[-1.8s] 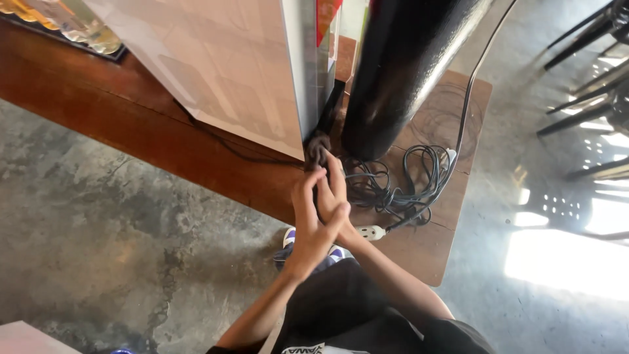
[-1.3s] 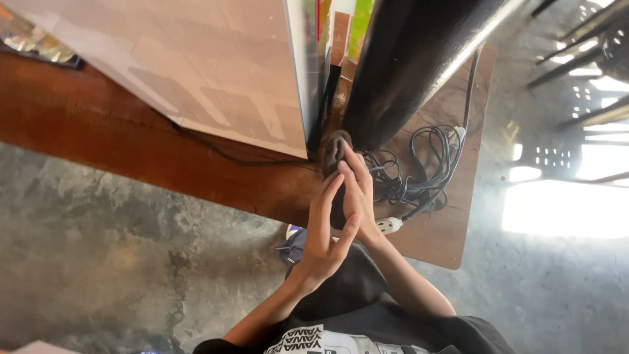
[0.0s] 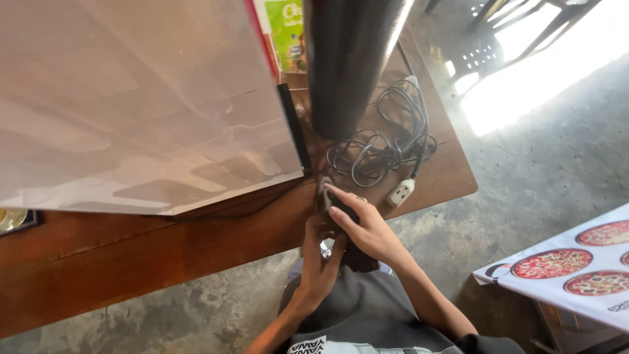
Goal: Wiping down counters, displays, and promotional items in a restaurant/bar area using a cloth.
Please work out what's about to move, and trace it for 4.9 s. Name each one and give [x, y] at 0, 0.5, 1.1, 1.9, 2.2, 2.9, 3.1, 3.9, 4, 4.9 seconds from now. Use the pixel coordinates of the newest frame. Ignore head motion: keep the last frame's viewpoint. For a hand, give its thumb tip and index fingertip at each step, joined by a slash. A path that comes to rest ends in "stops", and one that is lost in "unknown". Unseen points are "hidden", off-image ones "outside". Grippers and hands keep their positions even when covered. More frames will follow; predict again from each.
brown cleaning cloth: [336, 211] [449, 169] [472, 138] [444, 34] outside outside outside [223, 40] [212, 44] outside
left hand: [342, 236]/[331, 213] [417, 201]/[421, 192] [512, 161]/[511, 159] [503, 28]/[486, 14] outside outside outside outside/[220, 14] outside/[205, 20] outside
right hand: [333, 211]/[329, 185] [462, 165]/[470, 145] [480, 175]/[472, 143] [451, 40]/[439, 29] outside outside outside [221, 29]/[216, 42] [209, 36]/[204, 49] outside

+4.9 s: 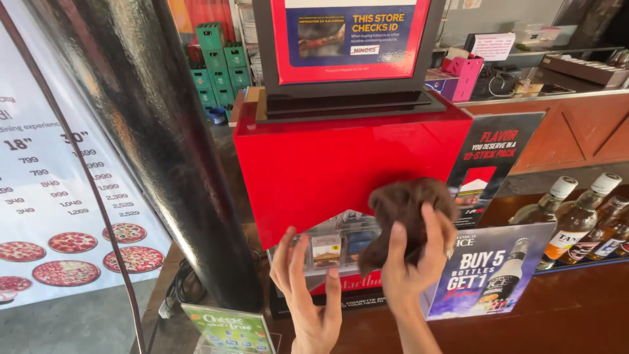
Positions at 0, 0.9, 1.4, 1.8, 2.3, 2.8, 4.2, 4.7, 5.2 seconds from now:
brown cleaning cloth: [408, 216] [359, 187] [382, 167] [433, 165] [348, 176] [276, 213] [295, 173] [310, 177] [368, 162]
left hand: [334, 271]/[308, 238] [297, 247]/[248, 226] [300, 246]/[253, 226] [297, 249]/[251, 229] [277, 253]/[246, 227] [256, 267]/[249, 232] [283, 238]/[252, 224] [287, 226]/[252, 205] [300, 220]/[272, 204]
right hand: [397, 225]/[425, 208] [351, 192]/[358, 172] [378, 164]/[391, 142] [429, 155]/[450, 129] [336, 174]/[341, 149] [267, 227]/[247, 217] [282, 156]/[282, 131] [303, 157]/[300, 129] [367, 147]/[368, 125]

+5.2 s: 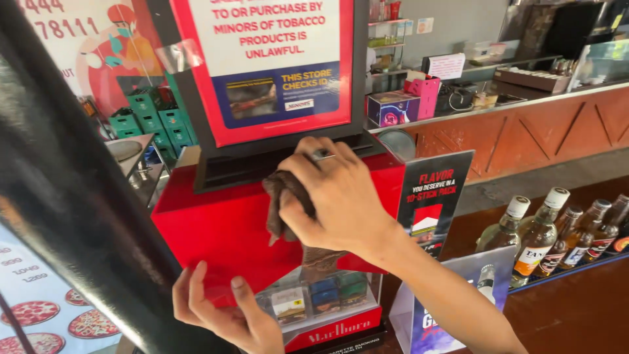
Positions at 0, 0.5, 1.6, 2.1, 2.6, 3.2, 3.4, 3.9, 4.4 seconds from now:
brown cleaning cloth: [293, 211] [354, 208] [193, 246] [258, 224] [439, 201] [442, 193] [412, 219] [434, 194] [408, 217]
left hand: [238, 275]/[205, 262] [241, 278]/[214, 270] [235, 301]/[216, 291] [276, 319]/[259, 302] [380, 297]/[374, 282] [400, 304]/[399, 292] [397, 302]/[393, 288] [404, 300]/[397, 280] [395, 298]/[388, 281]
right hand: [289, 196]/[289, 174] [352, 188]/[349, 167] [178, 223]/[173, 195] [262, 252]/[235, 235] [431, 208]/[430, 189] [438, 199]/[432, 184] [408, 233]/[396, 225] [430, 211]/[419, 200] [408, 244]/[398, 230]

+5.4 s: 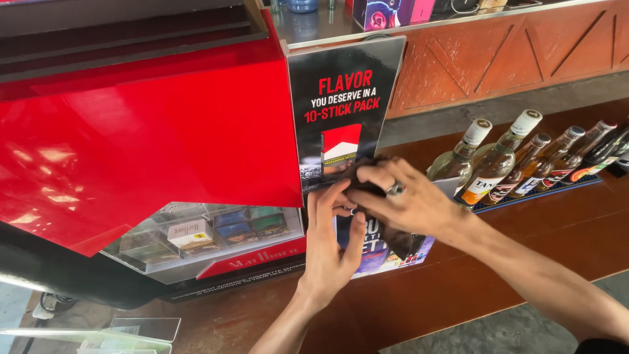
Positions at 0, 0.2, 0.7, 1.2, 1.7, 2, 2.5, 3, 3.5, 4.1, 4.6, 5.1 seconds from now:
brown cleaning cloth: [378, 197] [381, 125] [302, 123] [333, 226] [367, 291] [358, 292] [353, 305] [388, 293] [374, 261] [384, 235] [413, 238] [419, 226]
purple Tanduay Ice table tent sign: [388, 236] [388, 236] [388, 236] [388, 236] [388, 236] [388, 236] [388, 236] [397, 224] [392, 239] [383, 239] stops
left hand: [359, 215]/[342, 179] [374, 200]/[348, 151] [323, 197]/[275, 153] [371, 274]/[337, 237] [375, 303]/[362, 277] [352, 307]/[344, 290] [323, 284]/[320, 273] [349, 254]/[350, 246] [340, 281]/[340, 270] [332, 284]/[334, 276] stops
right hand: [371, 204]/[349, 193] [374, 163]/[355, 142] [308, 147]/[281, 127] [342, 242]/[312, 222] [369, 286]/[359, 265] [352, 311]/[346, 279] [348, 325]/[331, 306] [389, 301]/[388, 278] [372, 267]/[368, 262] [383, 247]/[379, 232] [411, 240]/[418, 230] [419, 227]/[432, 216]

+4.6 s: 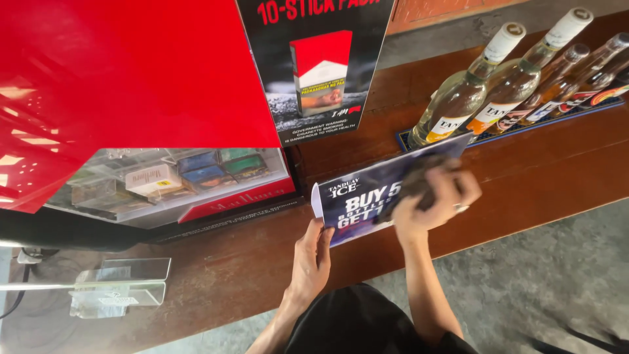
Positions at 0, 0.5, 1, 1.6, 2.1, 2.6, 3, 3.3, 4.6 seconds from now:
brown cleaning cloth: [421, 182] [429, 169] [449, 161] [424, 177] [439, 186] [348, 228] [374, 220] [397, 215] [341, 317]
purple Tanduay Ice table tent sign: [383, 195] [384, 194] [385, 193] [379, 191] [387, 188] [392, 186] [392, 179] [395, 182] [373, 234]
left hand: [330, 230]/[329, 226] [330, 229]/[329, 226] [328, 228]/[329, 230] [326, 226]/[328, 220] [333, 223]/[334, 216] [332, 227]/[348, 224] [331, 223]/[340, 226] [333, 220]/[327, 234] [347, 239]/[338, 195]
right hand: [417, 184]/[427, 174] [428, 170]/[446, 158] [453, 166]/[477, 139] [417, 186]/[440, 170] [436, 187]/[464, 174] [336, 229]/[357, 227] [373, 220]/[397, 215] [422, 211]/[444, 211] [349, 308]/[367, 308]

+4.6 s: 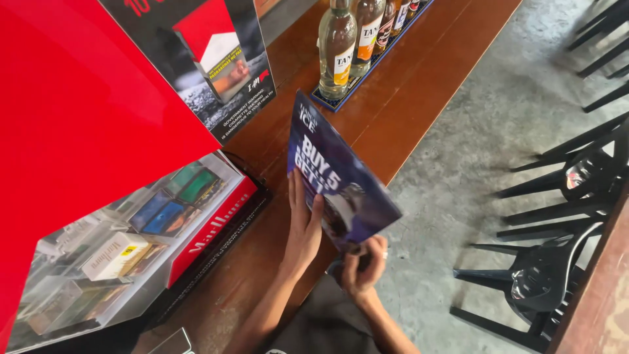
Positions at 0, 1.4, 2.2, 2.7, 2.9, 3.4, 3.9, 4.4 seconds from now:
brown cleaning cloth: [354, 261] [347, 105] [283, 220] [291, 198] [308, 180] [315, 180] [322, 191] [313, 201]
purple Tanduay Ice table tent sign: [334, 177] [299, 178] [299, 167] [302, 168] [302, 174] [308, 169] [311, 169] [314, 162]
left hand: [319, 196]/[291, 170] [255, 218]/[269, 184] [242, 219]/[256, 183] [244, 214]/[260, 179] [243, 217]/[260, 181] [246, 207]/[265, 175] [251, 215]/[268, 179] [254, 210]/[271, 176]
right hand: [355, 250]/[367, 240] [345, 99]/[352, 84] [286, 217]/[286, 218] [285, 212]/[290, 211] [310, 186]/[313, 183] [321, 186]/[327, 178] [328, 190]/[331, 182] [311, 207]/[319, 197]

